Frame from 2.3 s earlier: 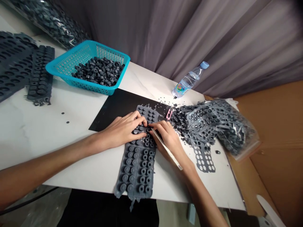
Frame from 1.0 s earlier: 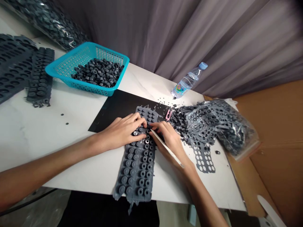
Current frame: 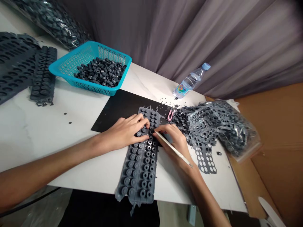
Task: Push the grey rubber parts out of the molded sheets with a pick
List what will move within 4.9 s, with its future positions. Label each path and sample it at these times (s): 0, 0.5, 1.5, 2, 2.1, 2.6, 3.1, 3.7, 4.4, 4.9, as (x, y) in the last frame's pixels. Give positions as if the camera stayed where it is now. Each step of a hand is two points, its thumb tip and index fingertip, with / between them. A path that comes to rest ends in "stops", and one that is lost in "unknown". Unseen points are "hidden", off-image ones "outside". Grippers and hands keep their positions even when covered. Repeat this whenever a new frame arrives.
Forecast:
white pick tool: (172, 148) (169, 150) (171, 143) (170, 146) (170, 146) (163, 150) (179, 139) (175, 146) (176, 136) (174, 142)
left hand: (149, 136)/(146, 128) (149, 136)/(146, 128) (147, 135)/(147, 126) (147, 131)/(147, 126) (147, 131)/(147, 126) (147, 132)/(147, 125) (148, 133)/(148, 125) (148, 133)/(153, 127) (148, 132)/(153, 123) (148, 133)/(152, 124)
right hand: (156, 134)/(155, 133) (154, 133)/(154, 129) (155, 130)/(156, 128) (152, 134)/(152, 131) (152, 134)/(152, 131) (151, 131)/(151, 125) (166, 126)/(167, 119) (158, 133)/(157, 132) (171, 121)/(170, 117) (158, 130)/(157, 129)

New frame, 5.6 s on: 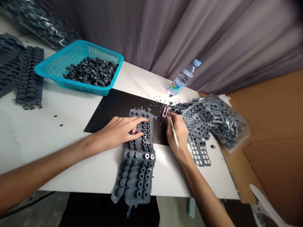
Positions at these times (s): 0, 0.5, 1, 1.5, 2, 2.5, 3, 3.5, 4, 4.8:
white pick tool: (174, 133) (166, 139) (163, 140) (168, 135) (164, 136) (163, 137) (178, 128) (170, 140) (169, 141) (170, 132)
right hand: (168, 119)/(167, 115) (150, 128)/(149, 125) (148, 129)/(147, 123) (161, 119)/(160, 115) (149, 125)/(150, 124) (148, 126)/(146, 122) (171, 116)/(170, 113) (154, 128)/(153, 125) (153, 129)/(153, 125) (165, 118)/(164, 115)

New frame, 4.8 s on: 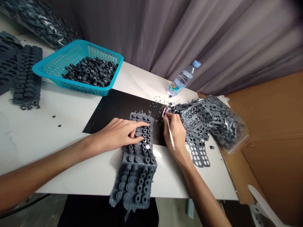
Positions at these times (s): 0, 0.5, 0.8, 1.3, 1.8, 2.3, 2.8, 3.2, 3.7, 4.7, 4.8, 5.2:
white pick tool: (170, 132) (167, 135) (167, 136) (163, 137) (173, 132) (163, 134) (161, 136) (159, 135) (178, 128) (173, 136) (166, 135) (157, 129)
left hand: (142, 136)/(149, 125) (142, 137)/(148, 121) (143, 137)/(148, 122) (143, 137)/(148, 123) (143, 137)/(144, 117) (143, 137)/(143, 119) (143, 137)/(143, 121) (144, 137)/(144, 121) (143, 138)/(145, 122) (135, 117)/(135, 115) (136, 115)/(135, 112) (135, 113)/(135, 108)
right hand: (164, 119)/(164, 116) (154, 124)/(154, 122) (153, 124)/(152, 123) (154, 121)/(152, 116) (164, 117)/(164, 112) (148, 123)/(148, 122) (148, 124)/(146, 119) (150, 120)/(148, 116) (173, 117)/(171, 115) (161, 121)/(159, 118) (153, 118)/(152, 117) (143, 118)/(142, 117)

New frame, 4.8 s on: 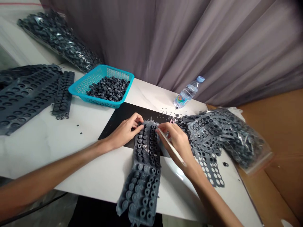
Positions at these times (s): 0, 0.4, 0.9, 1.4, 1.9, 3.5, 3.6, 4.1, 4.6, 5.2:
white pick tool: (171, 146) (162, 141) (160, 141) (159, 140) (181, 130) (163, 147) stops
left hand: (143, 126)/(142, 123) (143, 124)/(143, 120) (144, 124)/(143, 121) (144, 125)/(144, 122) (144, 124)/(144, 121) (146, 123)/(146, 128) (146, 123)/(146, 129) (146, 123)/(145, 128) (145, 122)/(148, 126) (146, 122)/(147, 128)
right hand: (159, 130)/(157, 128) (149, 129)/(149, 128) (148, 129)/(148, 128) (147, 129)/(145, 124) (177, 121)/(175, 119) (152, 130)/(150, 124) (152, 130)/(150, 124) (152, 129)/(150, 123) (152, 132)/(151, 128) (153, 129)/(151, 124)

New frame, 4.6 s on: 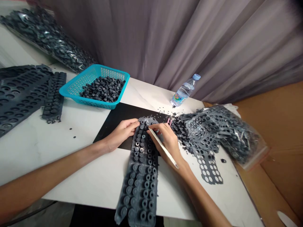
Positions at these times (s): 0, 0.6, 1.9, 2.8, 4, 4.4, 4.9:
white pick tool: (163, 148) (163, 146) (157, 151) (157, 150) (168, 142) (159, 146) (158, 146)
right hand: (149, 132)/(149, 129) (151, 130)/(148, 124) (144, 136)/(141, 131) (145, 134)/(143, 131) (155, 128)/(156, 123) (146, 131)/(146, 127) (147, 131)/(146, 124)

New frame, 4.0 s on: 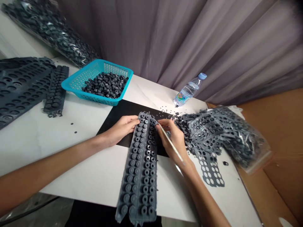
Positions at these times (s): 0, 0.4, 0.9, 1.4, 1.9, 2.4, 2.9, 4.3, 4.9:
grey molded rubber sheet: (141, 166) (140, 164) (140, 164) (140, 165) (140, 164) (140, 164) (140, 165) (141, 158) (141, 159)
white pick tool: (170, 142) (161, 145) (160, 145) (173, 135) (170, 142) (165, 148) (162, 148) (164, 144) (162, 142)
left hand: (144, 120)/(147, 122) (144, 119)/(147, 121) (145, 120)/(147, 123) (143, 121)/(145, 124) (145, 119)/(148, 119) (144, 119)/(147, 122) (145, 119)/(145, 126) (148, 124)/(151, 120) (148, 125)/(151, 122)
right hand: (158, 127)/(159, 122) (149, 129)/(148, 125) (149, 129)/(148, 122) (169, 120)/(169, 117) (159, 126)/(159, 123) (148, 134)/(148, 130) (149, 131)/(146, 124) (150, 130)/(150, 126) (156, 123)/(156, 117)

